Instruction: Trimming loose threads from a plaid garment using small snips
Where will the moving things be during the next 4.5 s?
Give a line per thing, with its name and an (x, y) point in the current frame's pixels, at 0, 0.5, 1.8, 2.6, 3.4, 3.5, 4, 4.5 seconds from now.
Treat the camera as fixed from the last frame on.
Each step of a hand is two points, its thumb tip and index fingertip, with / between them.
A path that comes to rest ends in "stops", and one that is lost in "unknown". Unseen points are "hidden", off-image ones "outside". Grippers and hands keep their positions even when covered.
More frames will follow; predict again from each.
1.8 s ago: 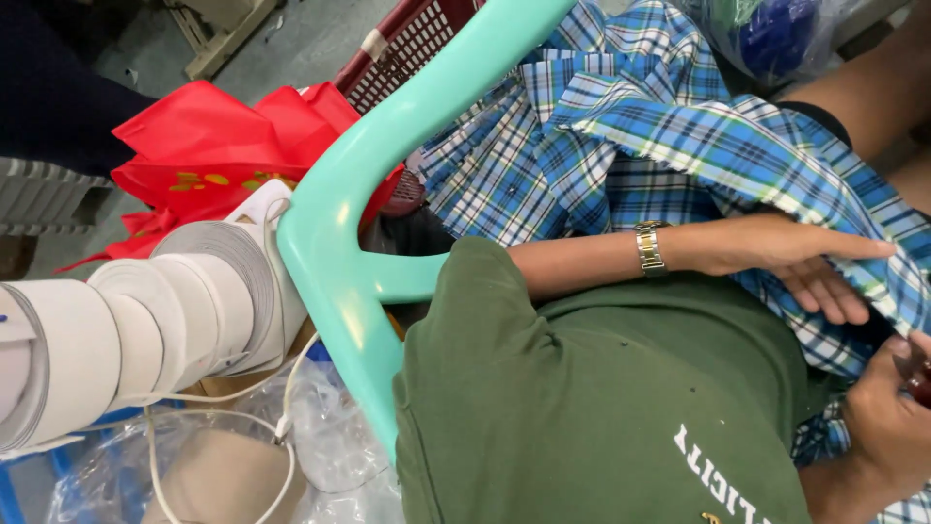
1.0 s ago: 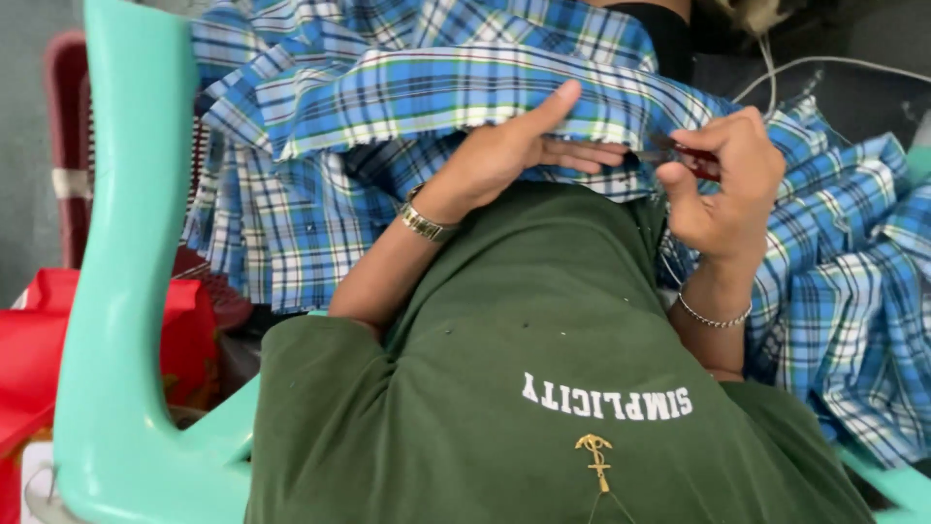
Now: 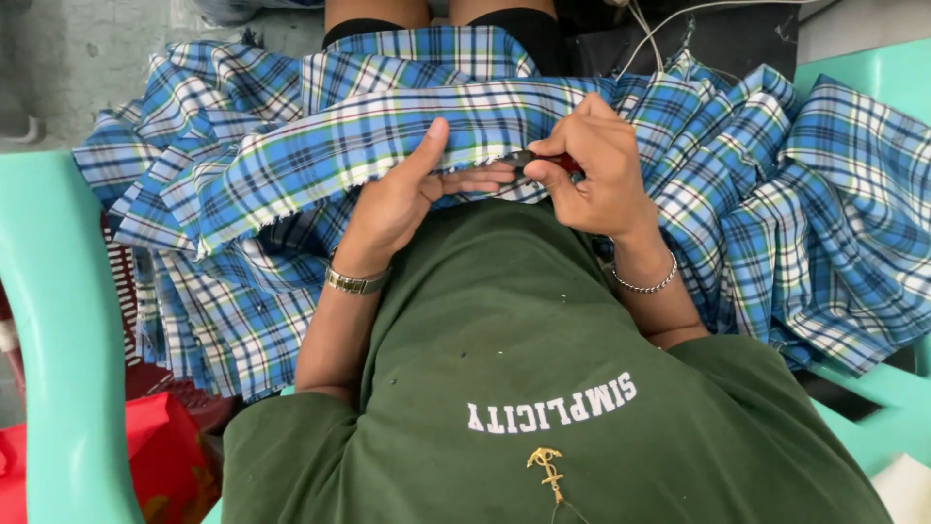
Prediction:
blue plaid garment: (393, 128) (395, 138) (375, 135) (367, 137) stops
left hand: (444, 126)/(504, 168) (462, 131)/(525, 175) (457, 131)/(522, 179) (454, 130)/(523, 182) (455, 132)/(523, 183) (456, 131)/(525, 183) (457, 135)/(524, 186) (459, 139)/(526, 182)
right hand: (529, 174)/(542, 161) (540, 189)/(558, 159) (531, 182)/(554, 159) (526, 184)/(551, 160) (517, 185)/(544, 158) (517, 184)/(542, 161) (519, 189)/(544, 161) (519, 194)/(543, 163)

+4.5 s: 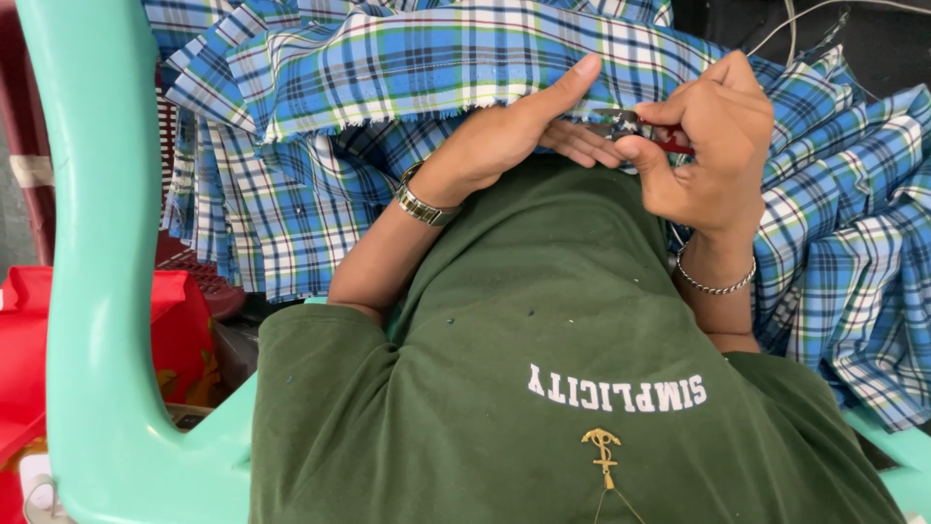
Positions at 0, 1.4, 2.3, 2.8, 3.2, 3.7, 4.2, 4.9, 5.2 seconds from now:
red thread snips: (650, 131) (634, 128) (643, 125) (635, 124) (632, 123) (629, 125) (630, 122) (613, 125) (653, 123)
left hand: (590, 73)/(626, 142) (588, 73)/(610, 60) (572, 61)/(613, 90) (571, 62)/(618, 93) (574, 62)/(622, 102) (578, 69)/(611, 71) (581, 66)/(624, 105) (591, 66)/(617, 98) (582, 60)/(624, 142)
right hand: (623, 154)/(649, 124) (601, 145)/(638, 122) (611, 134)/(638, 117) (601, 146)/(634, 114) (597, 146)/(630, 114) (592, 143)/(628, 119) (601, 139)/(631, 119) (571, 171)/(606, 105) (658, 116)/(625, 106)

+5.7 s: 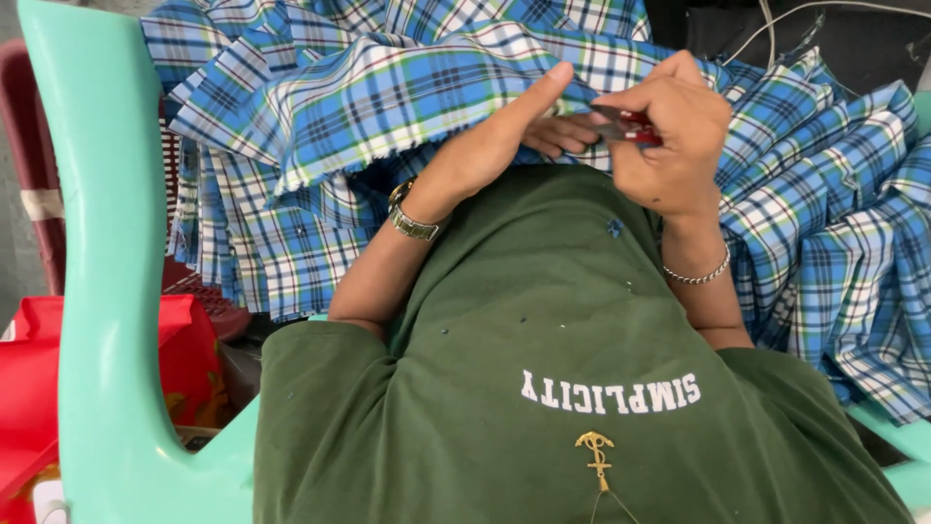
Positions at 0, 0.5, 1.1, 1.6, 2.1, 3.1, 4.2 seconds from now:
blue plaid garment: (444, 84) (430, 77) stops
red thread snips: (623, 125) (646, 110) (632, 125) (621, 125) (618, 125) stops
left hand: (559, 81)/(609, 123) (546, 75)/(595, 134) (549, 75)/(593, 140) (551, 78)/(592, 145) (558, 77)/(599, 134) (560, 82)/(601, 140) (563, 80)/(599, 143)
right hand: (617, 103)/(601, 111) (631, 137)/(641, 100) (615, 141)/(623, 119) (605, 155)/(619, 113) (600, 156)/(620, 119) (603, 150)/(625, 123) (590, 154)/(617, 121)

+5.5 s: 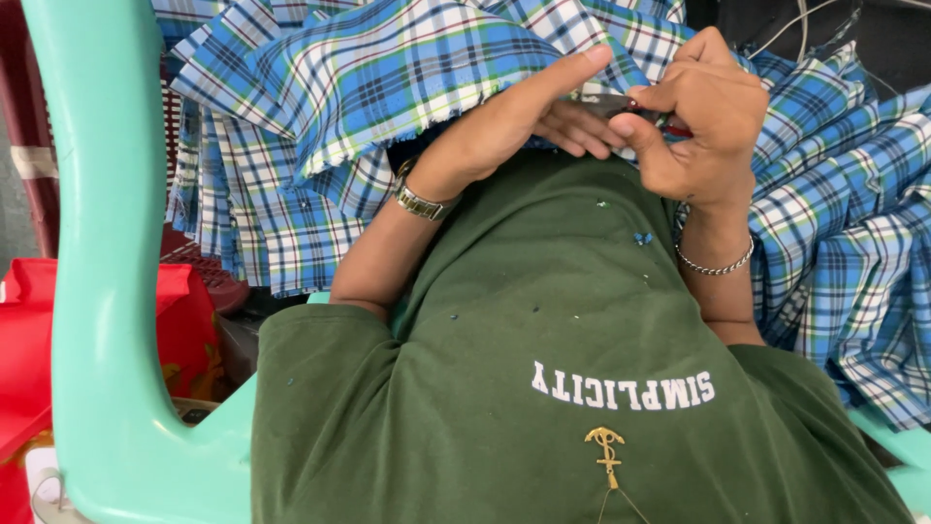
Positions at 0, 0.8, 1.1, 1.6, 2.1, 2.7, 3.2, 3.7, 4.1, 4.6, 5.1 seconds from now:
blue plaid garment: (451, 52) (434, 49) (446, 50) (447, 61) (424, 46) (416, 48) (418, 47) (421, 45) (421, 47) (421, 56) (421, 58)
red thread snips: (640, 112) (627, 97) (620, 114) (645, 106) (696, 97) (670, 99) (667, 101) (664, 104) stops
left hand: (594, 65)/(635, 121) (576, 62)/(609, 109) (586, 66)/(617, 71) (588, 73)/(621, 99) (565, 54)/(600, 100) (557, 62)/(605, 105) (538, 84)/(577, 57) (551, 66)/(589, 108) (561, 60)/(599, 127) (570, 59)/(612, 128) (570, 65)/(610, 129)
right hand: (617, 131)/(643, 109) (601, 133)/(629, 82) (636, 82)/(598, 84) (663, 83)/(627, 87) (685, 127)/(694, 76) (667, 127)/(664, 82) (665, 124)/(664, 89) (662, 128)/(665, 96) (655, 124)/(663, 101) (653, 130)/(662, 100) (646, 132)/(659, 100)

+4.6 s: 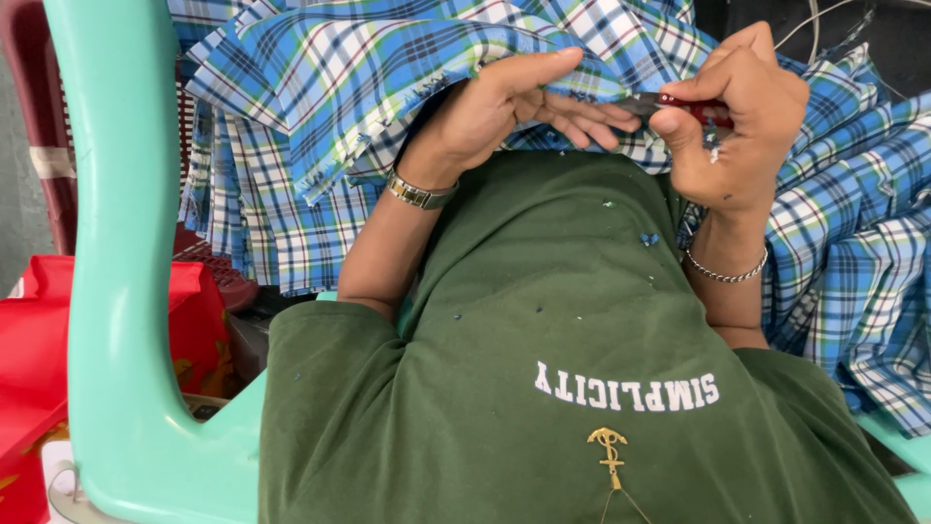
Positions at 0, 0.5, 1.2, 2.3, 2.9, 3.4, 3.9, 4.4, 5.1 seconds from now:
blue plaid garment: (429, 55) (429, 57) (434, 63) (433, 68) (436, 76) stops
red thread snips: (675, 108) (669, 107) (664, 107) (647, 102) stops
left hand: (578, 58)/(619, 127) (578, 64)/(617, 129) (583, 73)/(614, 136) (588, 72)/(628, 108) (598, 75)/(631, 122) (597, 69)/(635, 119) (598, 63)/(640, 116) stops
right hand: (661, 130)/(670, 99) (653, 132)/(668, 100) (646, 137)/(675, 97) (629, 124)/(657, 96) (623, 124)/(653, 92) (624, 128)/(653, 96) (628, 129)/(655, 92) (629, 129)/(656, 96) (627, 130)/(649, 86)

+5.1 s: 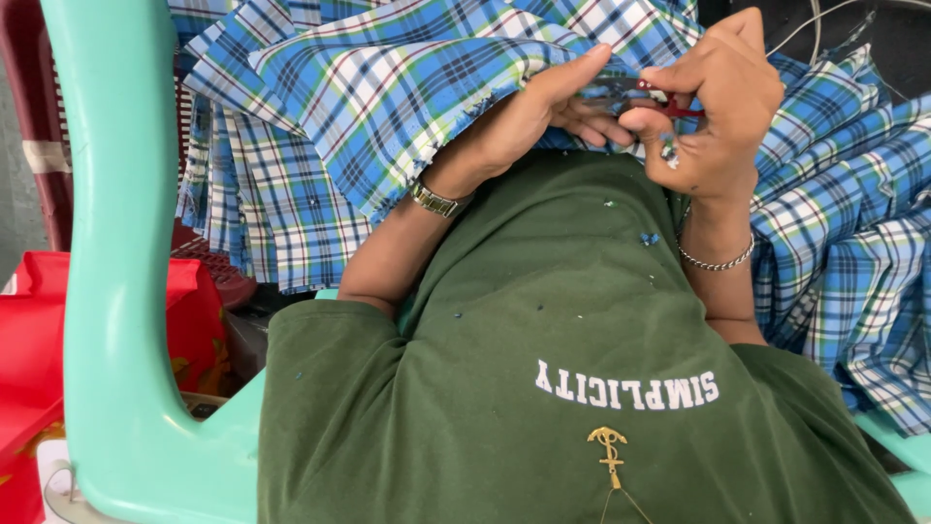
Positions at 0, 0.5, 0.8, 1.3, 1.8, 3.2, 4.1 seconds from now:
blue plaid garment: (442, 76) (446, 75) (436, 31) (435, 37) (437, 39) (454, 47) (461, 55)
red thread snips: (647, 98) (657, 106) (678, 109) (683, 86) (676, 95) (659, 103) (649, 103)
left hand: (599, 55)/(645, 118) (590, 53)/(634, 69) (563, 29)/(612, 84) (539, 24)/(614, 62) (552, 33)/(621, 96) (573, 45)/(627, 63) (590, 43)/(641, 121)
right hand: (631, 129)/(652, 85) (661, 63)/(648, 90) (669, 88)/(662, 85) (672, 118)/(689, 68) (666, 115)/(677, 85) (640, 134)/(666, 95) (633, 129)/(660, 96)

